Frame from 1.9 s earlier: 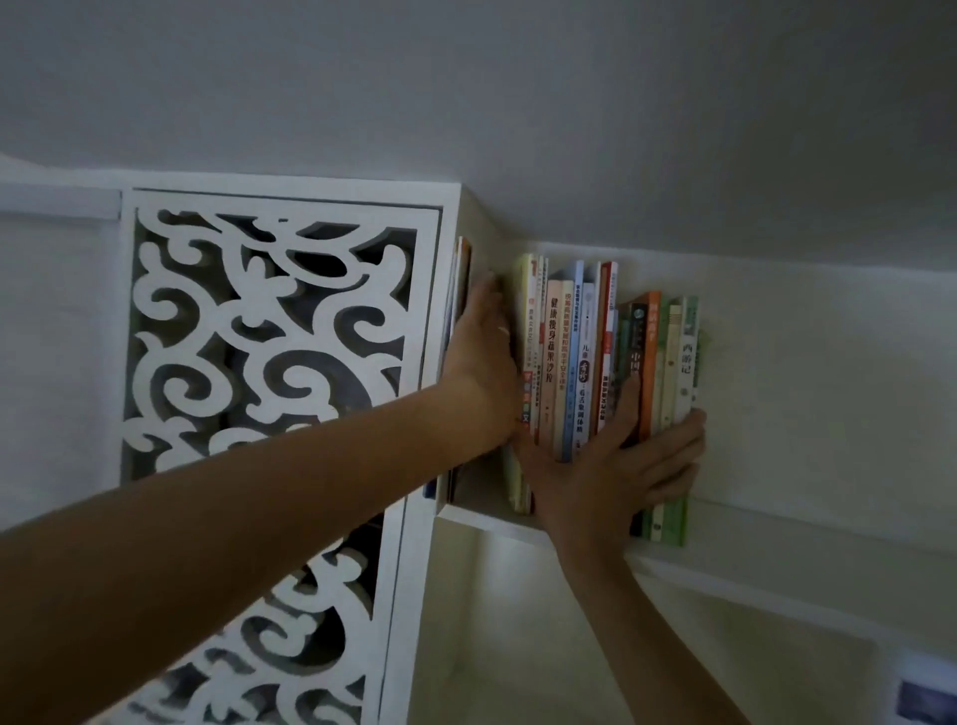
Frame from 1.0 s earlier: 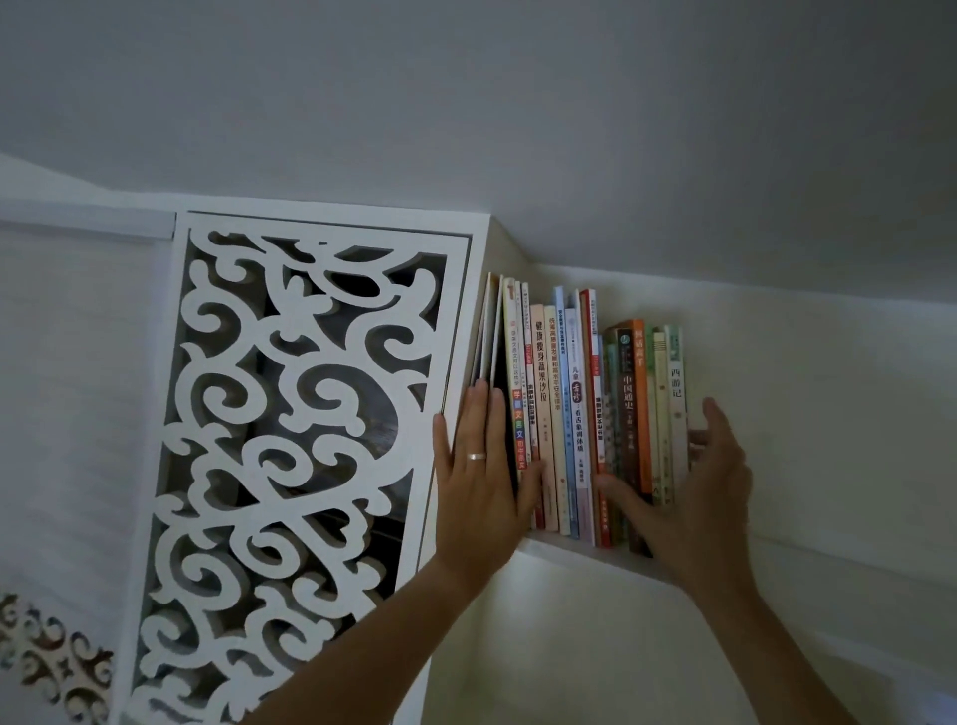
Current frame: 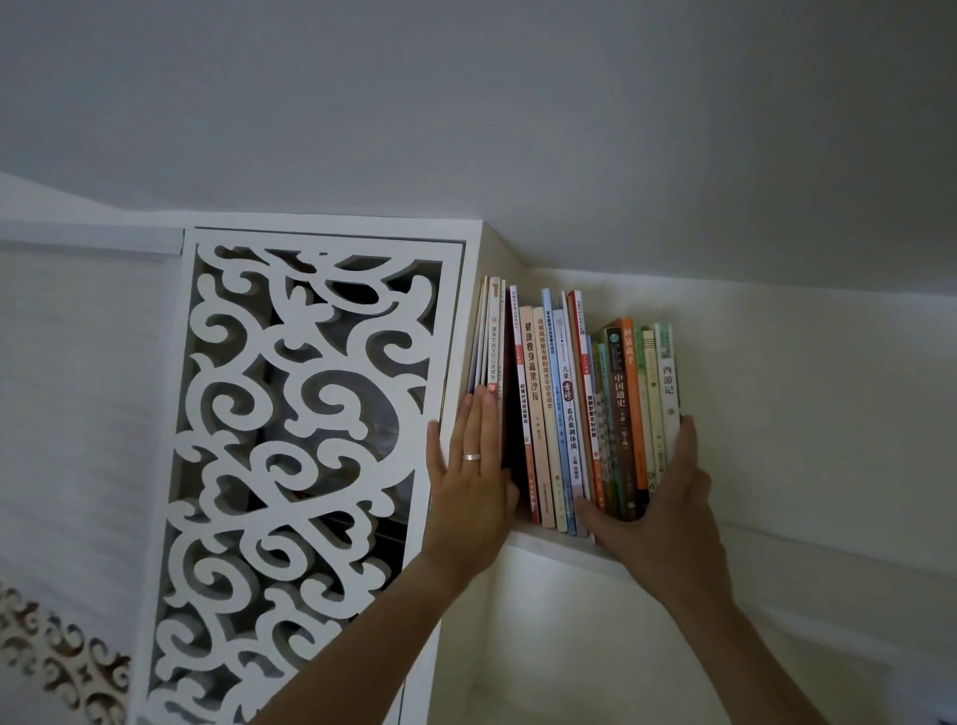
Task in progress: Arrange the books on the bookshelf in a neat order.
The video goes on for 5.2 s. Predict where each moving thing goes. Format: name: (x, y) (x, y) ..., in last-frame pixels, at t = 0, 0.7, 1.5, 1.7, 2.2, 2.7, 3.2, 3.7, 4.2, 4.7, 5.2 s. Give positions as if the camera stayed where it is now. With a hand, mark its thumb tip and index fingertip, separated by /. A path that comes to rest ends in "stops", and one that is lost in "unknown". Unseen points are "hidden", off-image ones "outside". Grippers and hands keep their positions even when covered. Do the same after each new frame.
pair of pink and cream books: (541, 416) (541, 416) (538, 410) (532, 411) (530, 400) (524, 389) (496, 381) (528, 389) (555, 407) (664, 406) (620, 395)
pale yellow book: (655, 411) (655, 411) (655, 411) (655, 411) (655, 411) (655, 411) (655, 411) (655, 411) (676, 421) (823, 427) (683, 411)
orange book: (636, 416) (636, 416) (636, 416) (636, 416) (636, 416) (636, 416) (636, 416) (636, 416) (651, 416) (771, 420) (659, 411)
white and green book: (670, 404) (670, 404) (670, 404) (670, 404) (670, 404) (670, 404) (670, 404) (670, 404) (702, 414) (851, 419) (703, 404)
slim green-topped book: (646, 411) (646, 411) (646, 411) (646, 411) (646, 411) (646, 411) (646, 411) (646, 411) (671, 417) (828, 428) (692, 412)
left hand: (504, 465)/(487, 403) (529, 465)/(518, 435) (563, 447)/(548, 411) (552, 447)/(539, 407) (558, 465)/(535, 408) (543, 432)/(518, 395) (515, 436)/(481, 401) (549, 485)/(494, 427) (575, 473)/(519, 420) (680, 458)/(635, 419) (624, 428)/(595, 379)
right hand: (569, 507)/(686, 416) (577, 504)/(693, 418) (578, 506)/(691, 416) (579, 507)/(688, 415) (560, 502)/(686, 418) (562, 520)/(687, 417) (530, 501)/(669, 420) (595, 467)/(665, 420) (608, 475)/(686, 414) (718, 485)/(781, 462) (622, 460)/(681, 421)

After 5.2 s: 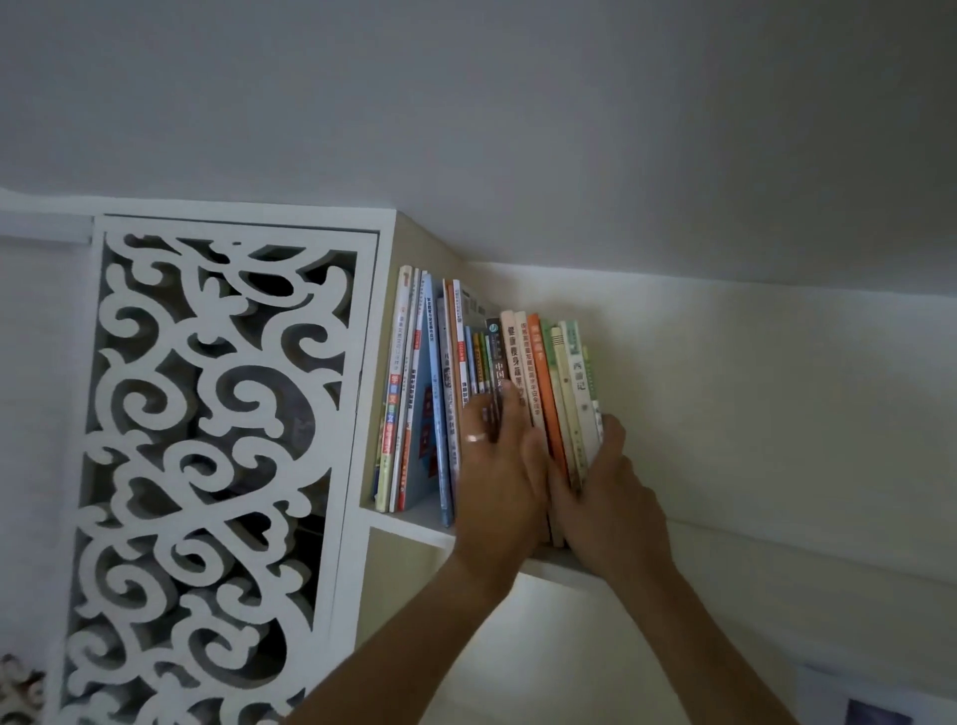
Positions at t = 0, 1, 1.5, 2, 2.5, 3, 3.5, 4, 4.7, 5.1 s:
pair of pink and cream books: (525, 389) (557, 399) (559, 401) (563, 406) (484, 399) stops
bunch of thin colorful booklets: (478, 371) (487, 364) (496, 378) (497, 380) (626, 356) (593, 410) (603, 449) (599, 439) (557, 427) (553, 426)
pale yellow book: (570, 404) (596, 398) (598, 398) (605, 400) (529, 418) stops
dark brown book: (498, 366) (534, 396) (537, 396) (537, 405) (465, 398) stops
orange book: (549, 404) (575, 400) (578, 402) (583, 404) (498, 412) stops
white and green book: (583, 396) (612, 391) (614, 393) (623, 393) (554, 420) stops
slim green-topped book: (559, 404) (587, 397) (590, 397) (597, 400) (525, 415) stops
left hand: (529, 422)/(507, 373) (500, 441)/(474, 398) (502, 428)/(483, 396) (523, 413)/(491, 382) (640, 414)/(604, 398) (600, 433)/(576, 413) (561, 448)/(518, 394) (545, 446)/(505, 379) (450, 431)/(420, 385) (445, 427)/(433, 394)
right hand: (534, 454)/(599, 415) (519, 453)/(639, 411) (520, 459)/(640, 415) (522, 464)/(639, 412) (684, 452)/(656, 449) (624, 539)/(618, 479) (596, 496)/(612, 476) (569, 529)/(602, 489) (497, 526)/(557, 446) (501, 520)/(556, 442)

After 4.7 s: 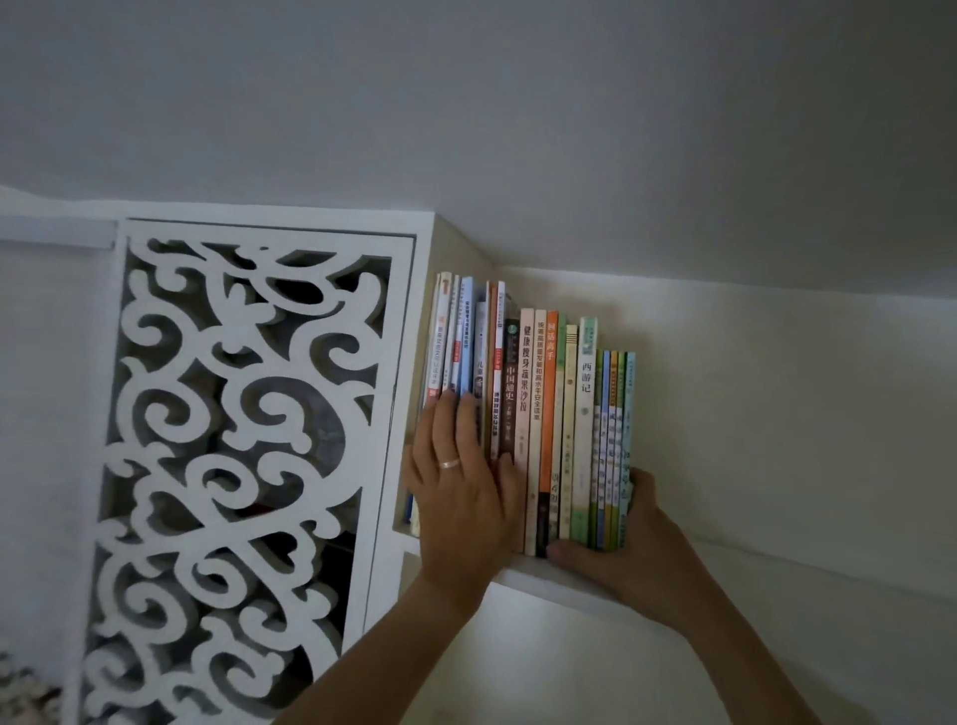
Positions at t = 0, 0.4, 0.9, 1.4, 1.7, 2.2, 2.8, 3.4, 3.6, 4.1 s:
bunch of thin colorful booklets: (613, 448) (611, 449) (611, 449) (611, 449) (611, 449) (611, 449) (637, 448) (771, 448) (779, 450) (752, 447)
white book with lavender spine: (480, 366) (480, 366) (480, 366) (476, 424) (477, 381) (438, 364) (515, 378) (632, 342) (678, 356) (611, 402)
white and green book: (583, 431) (583, 431) (583, 431) (583, 431) (583, 431) (583, 431) (601, 436) (728, 437) (740, 438) (716, 439)
left hand: (491, 449)/(458, 399) (487, 446)/(472, 409) (482, 443)/(465, 383) (499, 348)/(484, 303) (500, 368)/(468, 320) (447, 377)/(452, 378) (527, 415)/(520, 399) (616, 350)/(613, 342) (658, 371)/(656, 367) (607, 413)/(599, 399)
right hand: (543, 555)/(603, 465) (547, 548)/(602, 461) (549, 553)/(605, 462) (548, 553)/(604, 464) (543, 549)/(593, 463) (550, 502)/(623, 438) (586, 493)/(629, 452) (665, 498)/(759, 471) (674, 495)/(765, 473) (658, 505)/(742, 469)

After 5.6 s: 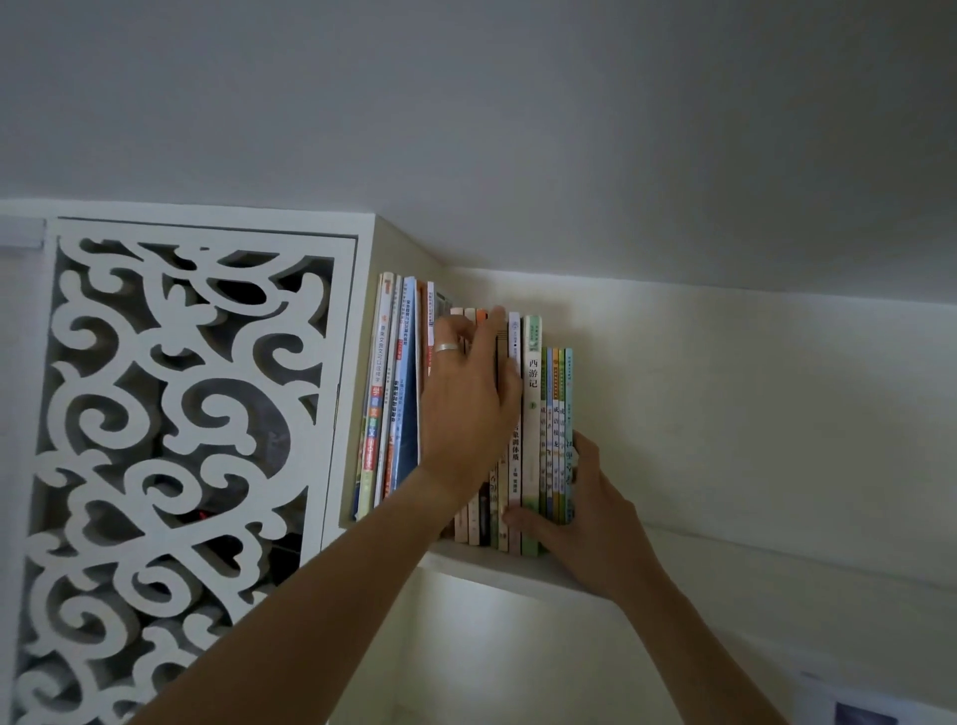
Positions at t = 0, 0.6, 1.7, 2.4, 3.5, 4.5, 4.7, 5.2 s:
bunch of thin colorful booklets: (558, 433) (558, 433) (656, 432) (560, 439) (555, 433) (555, 433) (555, 433) (552, 445)
pale yellow book: (502, 411) (489, 379) (639, 414) (541, 435) stops
dark brown book: (446, 425) (446, 425) (446, 425) (446, 425) (446, 425) (448, 385) (472, 432) (524, 415)
left hand: (507, 352)/(500, 315) (503, 415)/(491, 404) (623, 449)/(621, 440) (551, 447)/(512, 382) (497, 437)/(480, 390) (457, 369)/(438, 326) (484, 387)/(459, 359) (507, 370)/(518, 351)
right hand: (504, 508)/(560, 425) (524, 487)/(565, 425) (617, 486)/(679, 452) (539, 514)/(573, 428) (483, 519)/(574, 440) (525, 475)/(571, 435) (516, 478)/(566, 436) (540, 477)/(570, 449)

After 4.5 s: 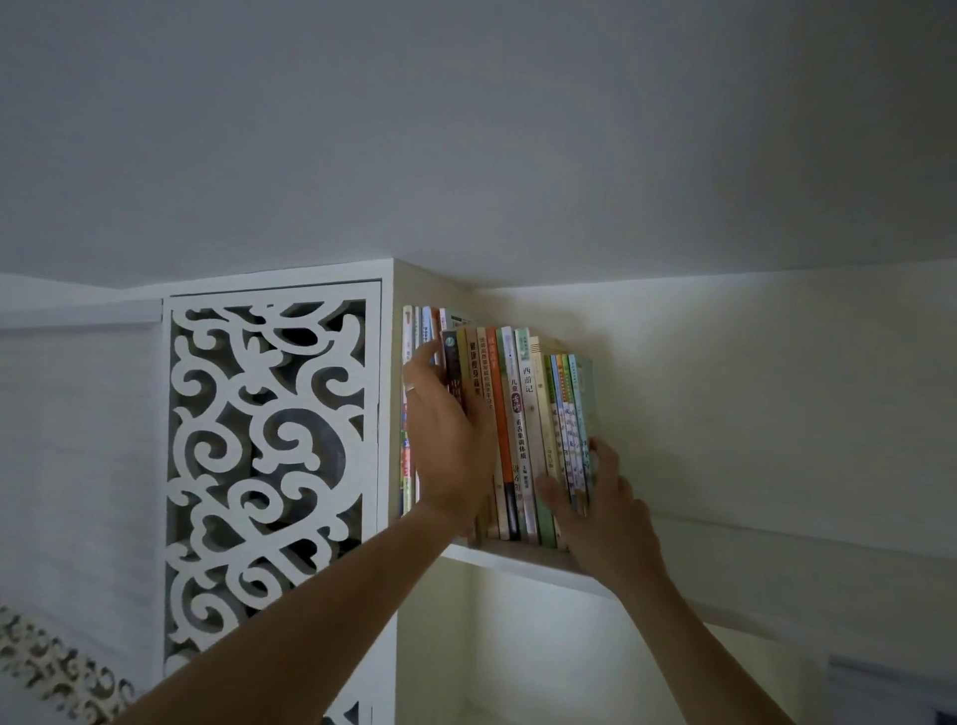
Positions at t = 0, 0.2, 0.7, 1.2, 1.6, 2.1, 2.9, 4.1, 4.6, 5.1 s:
bunch of thin colorful booklets: (571, 433) (571, 433) (570, 444) (668, 427) (585, 417) (577, 433) (538, 425) (444, 398) stops
dark brown book: (455, 396) (482, 436) (488, 417) (578, 433) (549, 419) (530, 412) stops
left hand: (467, 382)/(446, 347) (495, 396)/(471, 373) (484, 378)/(494, 362) (556, 384)/(552, 362) (558, 386)/(521, 354) (575, 431)/(553, 387) (471, 446)/(444, 395) (463, 444)/(459, 442) (463, 451)/(436, 403) (460, 453)/(442, 403)
right hand: (539, 472)/(591, 434) (531, 475)/(585, 435) (560, 474)/(593, 447) (624, 473)/(677, 439) (567, 464)/(598, 424) (572, 530)/(597, 457) (522, 493)/(588, 454) (475, 457)/(564, 394) (477, 461)/(560, 393) (488, 479)/(592, 400)

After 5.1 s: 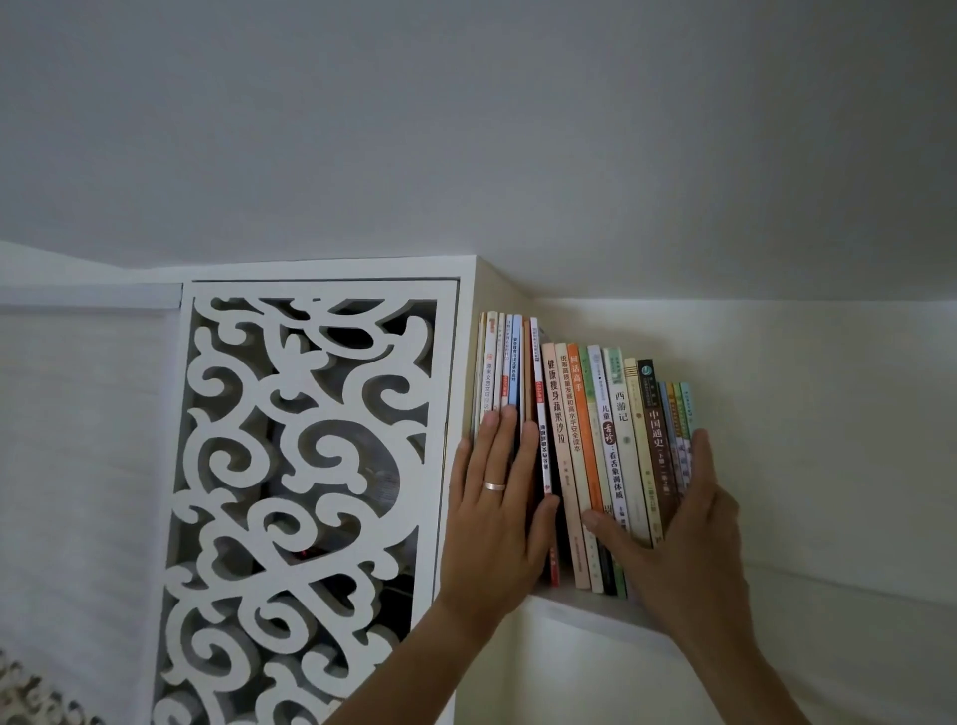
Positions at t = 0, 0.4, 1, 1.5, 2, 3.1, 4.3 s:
thin brown paper folder with white spine: (528, 396) (528, 396) (540, 432) (531, 453) (500, 465) hidden hidden
left hand: (546, 487)/(524, 426) (526, 486)/(514, 438) (551, 495)/(551, 475) (555, 466)/(550, 454) (534, 454)/(528, 442) (382, 447)/(391, 462) (425, 442)/(433, 453)
right hand: (585, 521)/(709, 433) (583, 518)/(710, 432) (584, 514)/(710, 432) (580, 516)/(706, 439) (590, 516)/(698, 446) (477, 507)/(588, 440) (533, 495)/(634, 434)

